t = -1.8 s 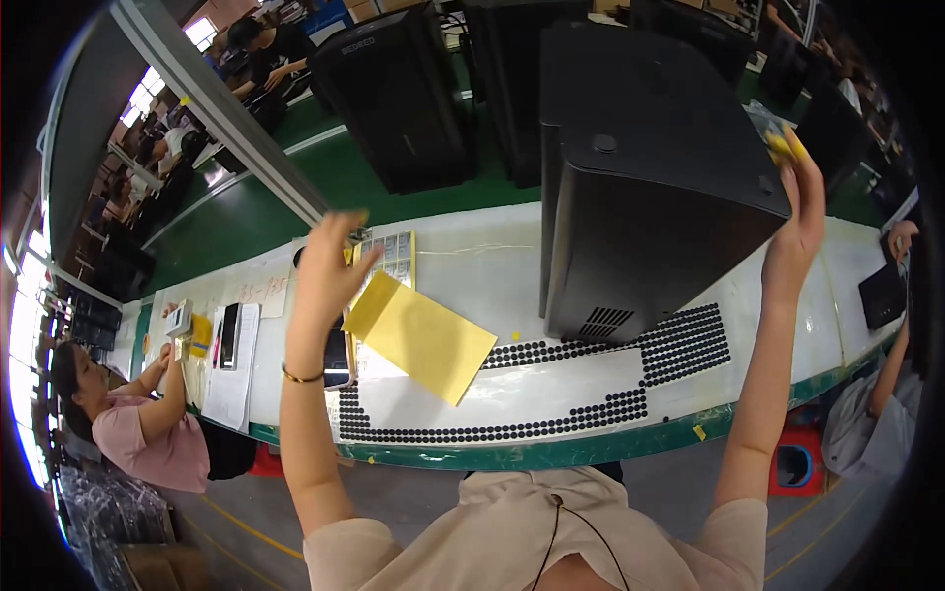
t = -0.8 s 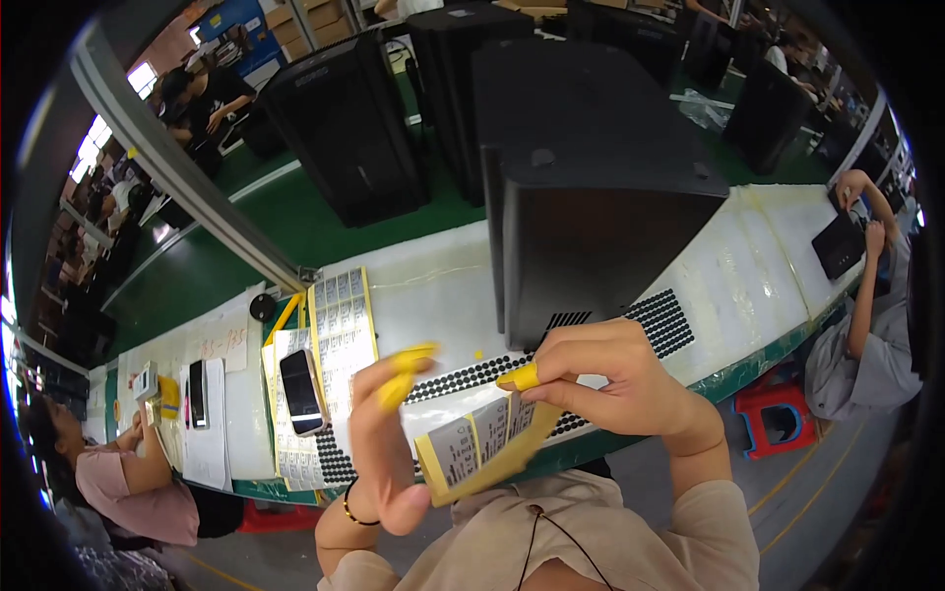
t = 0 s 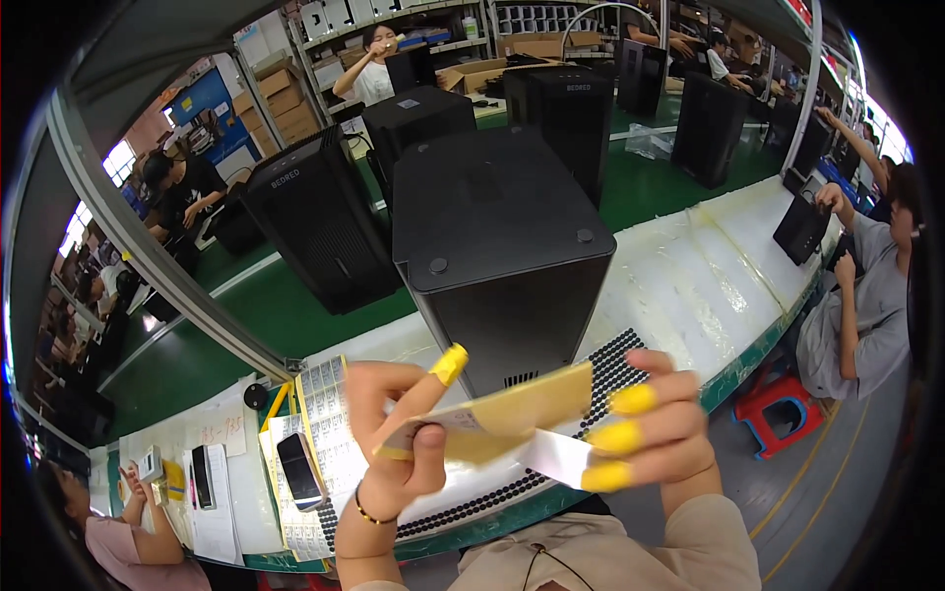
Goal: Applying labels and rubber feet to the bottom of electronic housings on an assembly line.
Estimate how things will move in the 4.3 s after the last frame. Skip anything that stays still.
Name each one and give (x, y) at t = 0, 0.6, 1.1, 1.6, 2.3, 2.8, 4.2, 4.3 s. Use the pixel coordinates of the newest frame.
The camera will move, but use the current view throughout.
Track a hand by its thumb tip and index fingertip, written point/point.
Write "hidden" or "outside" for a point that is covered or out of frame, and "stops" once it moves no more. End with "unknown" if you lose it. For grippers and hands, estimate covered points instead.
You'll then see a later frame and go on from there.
black electronic housing: (505, 251) (503, 266) (521, 367) (526, 363) (524, 364) (525, 322) (264, 265) (263, 259)
yellow-backed label sheet: (487, 418) (524, 398) (603, 562) (605, 565) (608, 562) (574, 493) (401, 415) (401, 415)
silver product label: (555, 457) (545, 225) (526, 388) (533, 386) (536, 403) (494, 306) (223, 218) (223, 214)
left hand: (444, 428)/(438, 372) (458, 443)/(458, 374) (490, 518)/(501, 539) (465, 526)/(467, 541) (497, 540)/(506, 541) (496, 474)/(515, 464) (344, 345)/(350, 319) (342, 340)/(348, 314)
right hand: (585, 459)/(593, 479) (553, 190)/(517, 122) (531, 356)/(509, 279) (538, 352)/(525, 278) (545, 364)/(523, 338) (665, 283)/(630, 219) (268, 227)/(272, 214) (266, 225)/(269, 213)

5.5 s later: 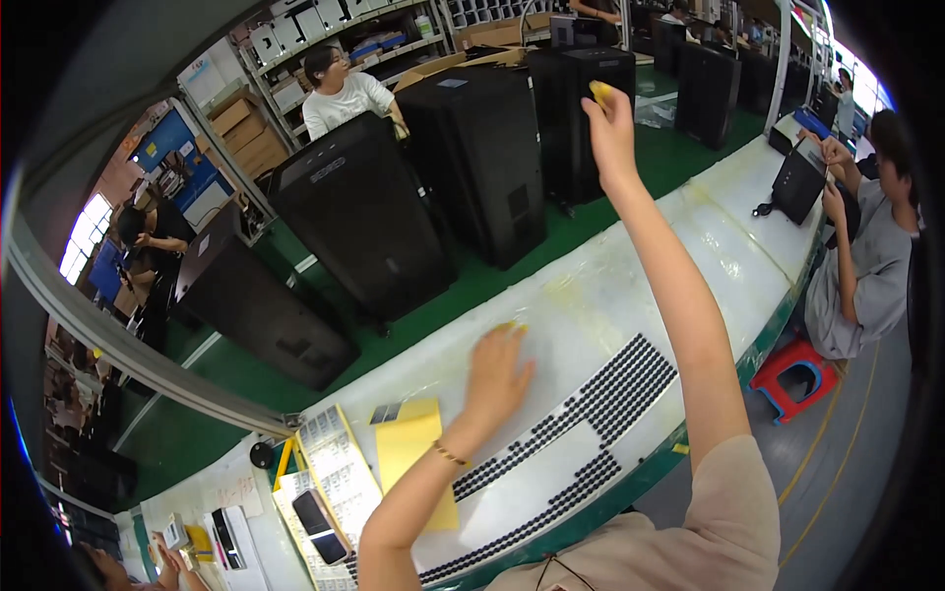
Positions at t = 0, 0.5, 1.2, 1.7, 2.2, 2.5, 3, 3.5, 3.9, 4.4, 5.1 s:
black electronic housing: (579, 126) (579, 126) (611, 111) (645, 149) (641, 219) (651, 225) (656, 218) (667, 235) (686, 279) (730, 408) (481, 372)
left hand: (527, 362)/(517, 330) (576, 330)/(557, 306) (578, 328)/(558, 304) (558, 303)/(545, 283) (580, 243)/(570, 246) (600, 234)/(583, 240) (603, 264)/(582, 243) (591, 351)/(569, 292) (563, 295)/(567, 271) (576, 386)/(599, 301) (528, 462)/(346, 437)
right hand: (579, 103)/(590, 91) (620, 60)/(650, 76) (645, 69)/(673, 77) (680, 175)/(709, 172) (669, 275)/(692, 260) (695, 266)/(696, 258) (691, 286)/(705, 268) (692, 366)/(702, 344) (733, 373)/(714, 353) (711, 385)/(696, 357) (580, 308)/(560, 290)

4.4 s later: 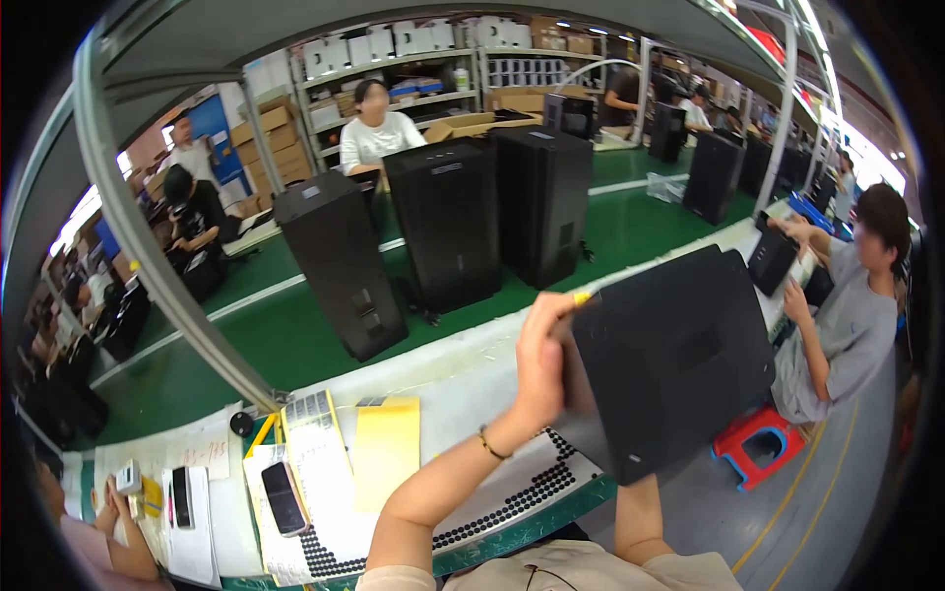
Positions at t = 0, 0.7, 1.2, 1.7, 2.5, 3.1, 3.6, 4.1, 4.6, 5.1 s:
black electronic housing: (664, 362) (497, 324) (524, 323) (490, 340) (490, 340) (490, 340) (487, 339) (512, 414) stops
yellow-backed label sheet: (385, 451) (385, 451) (385, 451) (374, 425) (451, 526) (490, 446) (537, 442) (600, 572) (602, 580) (598, 585)
silver product label: hidden hidden hidden hidden hidden (604, 521) (536, 271) (556, 418) (560, 436) (551, 442)
left hand: (554, 342)/(575, 303) (513, 407)/(387, 350) (354, 393)/(340, 395) (361, 437)/(347, 427) (428, 524)/(425, 513) (429, 450)/(434, 424) (448, 475)/(465, 466) outside/(491, 582) outside outside
right hand: (668, 410)/(656, 386) (559, 337)/(544, 323) (564, 346)/(562, 327) (604, 378)/(623, 355) (466, 491)/(456, 494) (641, 505)/(642, 496) (551, 258)/(528, 175) (536, 402)/(510, 296) (552, 418)/(529, 322) (544, 413)/(524, 339)

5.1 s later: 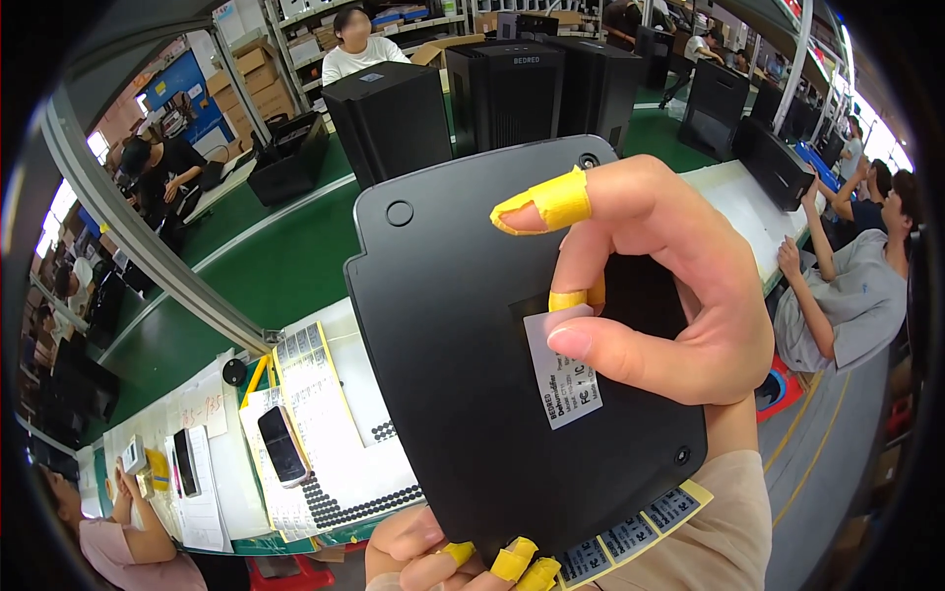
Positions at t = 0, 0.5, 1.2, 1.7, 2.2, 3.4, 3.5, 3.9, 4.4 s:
black electronic housing: (520, 340) (509, 322) (481, 251) stops
yellow-backed label sheet: (623, 539) (609, 499) (359, 409) (384, 419) stops
silver product label: (563, 368) (504, 283) (439, 139) stops
left hand: (528, 573)/(532, 558) (497, 515)/(497, 501) (266, 386)/(281, 371) (491, 447)/(495, 427) (518, 435)/(520, 422) (526, 436)/(527, 422) (524, 437)/(523, 423) (417, 406)/(374, 396) (430, 270)/(373, 174)
right hand: (571, 327)/(548, 229) (601, 120)/(591, 71) (584, 395)/(575, 389) (584, 396)/(580, 387) (584, 404)/(581, 397) (606, 213)/(620, 193) (605, 209)/(620, 194) (609, 207)/(640, 198) (636, 196)/(649, 181)

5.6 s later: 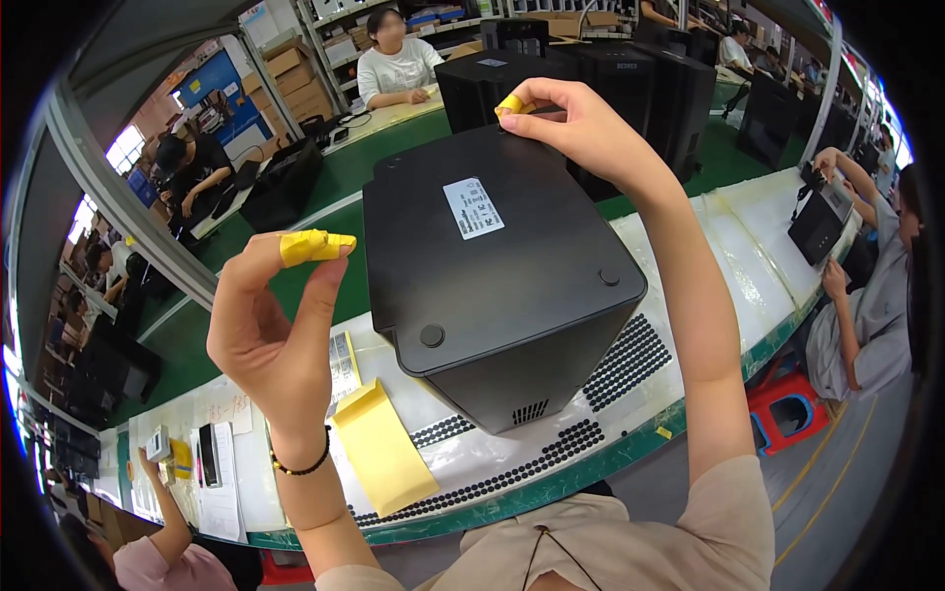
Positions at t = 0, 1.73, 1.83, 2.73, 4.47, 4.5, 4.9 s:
black electronic housing: (502, 273) (502, 273) (502, 273) (315, 197) (382, 174) stops
black electronic housing: (613, 81) (613, 81) (613, 81) (613, 81) (674, 121) (678, 119) (704, 206)
silver product label: (472, 208) (472, 208) (472, 208) (280, 158) (350, 103) stops
round black rubber foot: (350, 245) (376, 164) (376, 164) hidden hidden hidden hidden
left hand: (333, 266)/(305, 245) (341, 406)/(355, 382) (594, 435)/(613, 423) (394, 277)/(407, 254) (613, 305)/(597, 278) stops
right hand: (505, 123)/(511, 124) (482, 123)/(453, 107) (519, 136)/(494, 113) (309, 203)/(321, 164) (715, 89)/(734, 94) (724, 101)/(741, 105) (762, 236)/(771, 231)

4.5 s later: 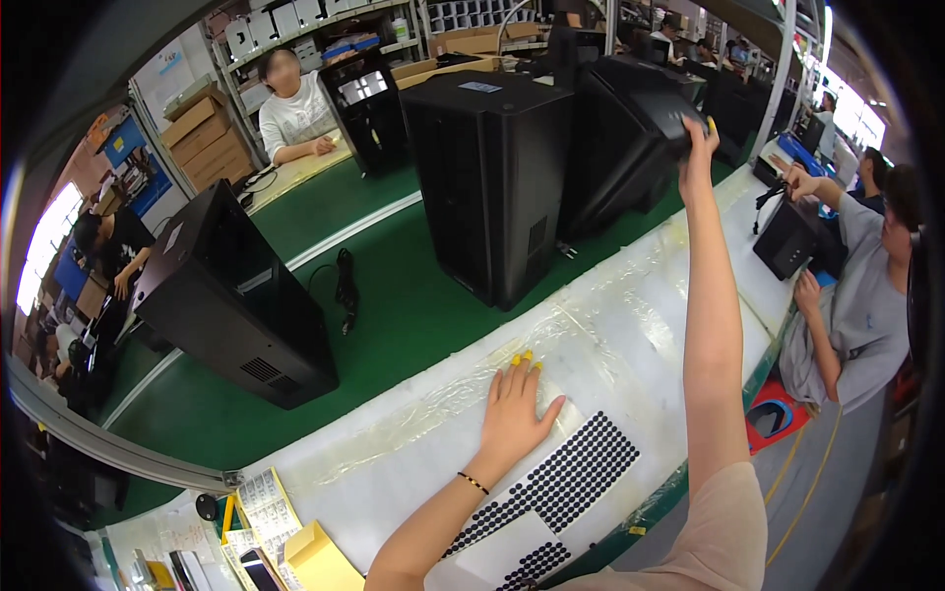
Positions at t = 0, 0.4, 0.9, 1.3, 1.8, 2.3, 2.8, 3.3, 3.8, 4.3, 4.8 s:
black electronic housing: (628, 145) (669, 258) (677, 311) (693, 340) (741, 363) (767, 503) outside (361, 524) (336, 535) stops
left hand: (562, 401)/(540, 369) (559, 395)/(540, 366) (534, 398)/(530, 379) (585, 408)/(591, 392) (644, 397)/(604, 349) (733, 575)/(733, 476) outside outside (519, 572)/(531, 547) (518, 575)/(533, 550) (519, 587)/(526, 578)
right hand: (688, 117)/(705, 116) (741, 285)/(749, 272) (693, 330)/(703, 323) (645, 371)/(678, 356) (657, 479)/(695, 455) (758, 447)/(756, 421) (579, 327)/(557, 298) (429, 431)/(417, 401) (555, 551)/(549, 545) (553, 538)/(553, 537) outside

